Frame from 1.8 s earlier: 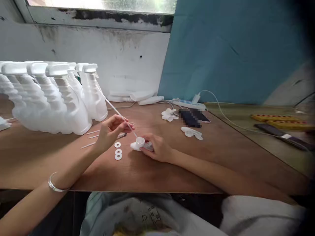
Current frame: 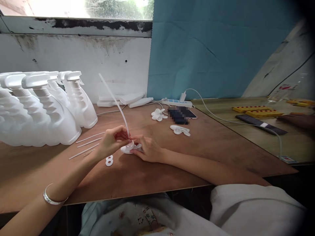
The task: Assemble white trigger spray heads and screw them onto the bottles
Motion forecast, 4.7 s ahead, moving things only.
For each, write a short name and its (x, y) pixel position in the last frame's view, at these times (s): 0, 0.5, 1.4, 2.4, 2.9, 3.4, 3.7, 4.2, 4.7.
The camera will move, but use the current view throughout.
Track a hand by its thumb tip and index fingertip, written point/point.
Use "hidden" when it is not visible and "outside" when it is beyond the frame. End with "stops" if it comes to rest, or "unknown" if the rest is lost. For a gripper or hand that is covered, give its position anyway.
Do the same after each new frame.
thin white dip tube: (117, 102) (113, 105) (121, 104) (117, 103) (135, 107) (114, 110) (117, 112) (123, 111) (134, 114)
white plastic bottle: (131, 98) (131, 98) (131, 98) (131, 98) (131, 98) (131, 98) (131, 98) (124, 97) (157, 72)
left hand: (133, 142)/(129, 138) (131, 141)/(127, 139) (133, 138)/(128, 139) (130, 137)/(130, 139) (136, 147)/(131, 140) (128, 137)/(130, 137) (125, 132)/(129, 137) (125, 132)/(124, 130) (129, 138)/(130, 134)

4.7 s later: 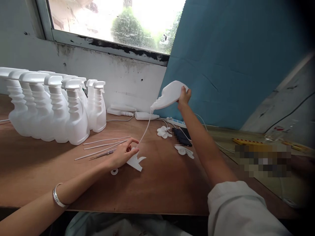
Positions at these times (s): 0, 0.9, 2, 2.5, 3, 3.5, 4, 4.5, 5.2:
white trigger spray head: (135, 161) (135, 163) (126, 141) (118, 145) (113, 135) stops
thin white dip tube: (147, 127) (152, 128) (133, 113) (139, 133) hidden hidden hidden hidden hidden
white plastic bottle: (170, 94) (175, 97) (168, 110) (174, 120) (158, 131) (162, 136) (162, 133) (161, 135) (161, 136)
left hand: (139, 149)/(139, 145) (139, 151)/(141, 147) (131, 135)/(124, 133) (127, 142)/(123, 138) (122, 124)/(120, 127) (124, 133)/(121, 132) (125, 131)/(121, 130) (123, 131)/(120, 131) (125, 133)/(122, 131)
right hand: (184, 85)/(183, 87) (190, 89)/(189, 91) (183, 113)/(181, 114) (190, 118)/(189, 118) (171, 137)/(176, 137) (166, 147)/(175, 139) (172, 142)/(176, 133) (174, 141)/(173, 131) (172, 143)/(176, 141)

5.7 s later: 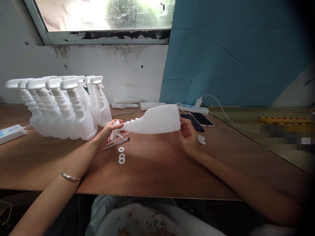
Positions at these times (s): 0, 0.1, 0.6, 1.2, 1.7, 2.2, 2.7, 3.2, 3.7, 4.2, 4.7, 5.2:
white trigger spray head: (116, 130) (116, 130) (116, 130) (117, 125) (116, 129) (116, 129) (116, 127) (115, 125) (117, 108) (149, 95) (173, 96) (171, 90)
white plastic bottle: (157, 121) (156, 121) (157, 125) (157, 130) (155, 125) (156, 126) (155, 126) (154, 132) (157, 128) (154, 133) (157, 142) (163, 135)
left hand: (125, 124)/(124, 123) (125, 124)/(123, 123) (126, 125)/(124, 123) (127, 129)/(124, 121) (125, 124)/(123, 122) (125, 125)/(123, 122) (127, 124)/(123, 121) (121, 121)/(121, 121) (127, 108)/(127, 107) (156, 101)/(155, 98) (187, 102)/(188, 88) (179, 147)/(160, 117)
right hand: (174, 130)/(178, 117) (173, 130)/(178, 117) (173, 132)/(181, 129) (175, 125)/(178, 128) (171, 129)/(173, 122) (169, 134)/(178, 118) (170, 131)/(174, 120) (171, 127)/(171, 136) (170, 131)/(167, 132) (166, 134)/(165, 119) (156, 101)/(159, 108) (156, 99)/(160, 106)

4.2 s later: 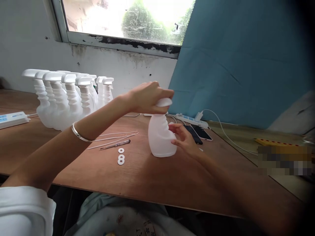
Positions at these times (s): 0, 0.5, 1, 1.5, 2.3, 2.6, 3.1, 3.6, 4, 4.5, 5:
white trigger spray head: (163, 102) (183, 106) (179, 102) (170, 98) (135, 85) (120, 83) stops
white plastic bottle: (161, 136) (165, 144) (166, 141) (158, 136) (131, 110) (119, 110) (116, 111) stops
white ring washer: (121, 162) (121, 162) (121, 162) (121, 162) (121, 162) (121, 162) (121, 162) (121, 162) (122, 161) (139, 147) (145, 148)
white trigger spray head: hidden hidden hidden hidden (169, 130) (169, 130) (169, 130) (169, 130) (168, 131) (153, 142) (147, 150)
left hand: (165, 108)/(163, 106) (193, 113)/(195, 101) (180, 155)/(164, 124) (165, 144)/(165, 128) (130, 137)/(126, 134) (130, 138)/(125, 137) (130, 132)/(127, 132) (121, 162)/(124, 158) (119, 164)/(122, 160) (140, 149)/(138, 145) (147, 147)/(144, 145)
right hand: (168, 141)/(168, 126) (164, 109)/(165, 115) (164, 106)/(166, 113) (154, 123)/(161, 112) (126, 107)/(134, 104) (112, 107)/(122, 104) (126, 110)/(133, 106) (177, 140)/(170, 134) (168, 136)/(168, 130) (157, 145)/(153, 139) (149, 152)/(146, 146)

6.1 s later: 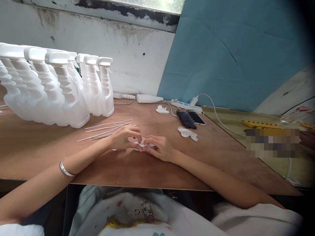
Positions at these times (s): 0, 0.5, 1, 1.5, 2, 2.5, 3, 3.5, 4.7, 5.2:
white trigger spray head: (142, 144) (142, 144) (145, 143) (144, 142) (143, 146) (143, 146) (141, 138) stops
thin white dip tube: (99, 135) (99, 135) (99, 135) (99, 135) (99, 135) (106, 133) (150, 97) (148, 94) (146, 98) (135, 98)
left hand: (144, 151)/(139, 146) (143, 149)/(139, 145) (143, 151)/(142, 143) (144, 149)/(144, 144) (144, 149)/(144, 145) (142, 148)/(143, 143) (141, 140)/(141, 131) (142, 141)/(142, 131) (143, 143)/(144, 138) (142, 141)/(141, 139)
right hand: (144, 148)/(143, 146) (144, 147)/(143, 145) (145, 149)/(147, 140) (145, 149)/(147, 139) (137, 125)/(133, 121) (134, 125)/(133, 125) (143, 126)/(146, 124) (141, 129)/(141, 127) (140, 131)/(144, 134) (150, 118)/(145, 119)

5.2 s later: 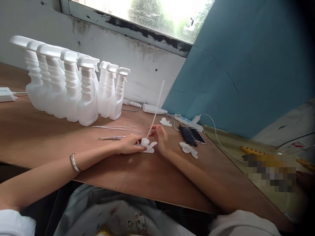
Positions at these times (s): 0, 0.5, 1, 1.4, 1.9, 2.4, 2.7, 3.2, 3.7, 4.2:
white trigger spray head: (147, 146) (146, 146) (147, 146) (147, 146) (147, 146) (129, 123) (128, 130) (129, 127) (126, 124) (124, 123)
thin white dip tube: (157, 109) (154, 109) (153, 110) (154, 110) (152, 121) hidden hidden hidden hidden hidden
white plastic bottle: (154, 109) (154, 110) (158, 92) (212, 44) (185, 56) (171, 121) (169, 126) (173, 130) (166, 128) (162, 128)
left hand: (147, 149)/(145, 146) (146, 149)/(143, 146) (146, 149)/(144, 147) (145, 149)/(144, 147) (146, 149)/(145, 147) (135, 116)/(135, 122) (135, 119)/(135, 126) (137, 121)/(135, 125) (133, 116)/(130, 121) (131, 115)/(128, 120)
right hand: (156, 127)/(151, 128) (147, 113)/(148, 105) (156, 98)/(155, 93) (252, 28)/(264, 15) (220, 19)/(221, 11) (192, 124)/(195, 124) (187, 138)/(194, 132) (183, 141)/(200, 129) (178, 141)/(185, 133) (182, 140)/(186, 135)

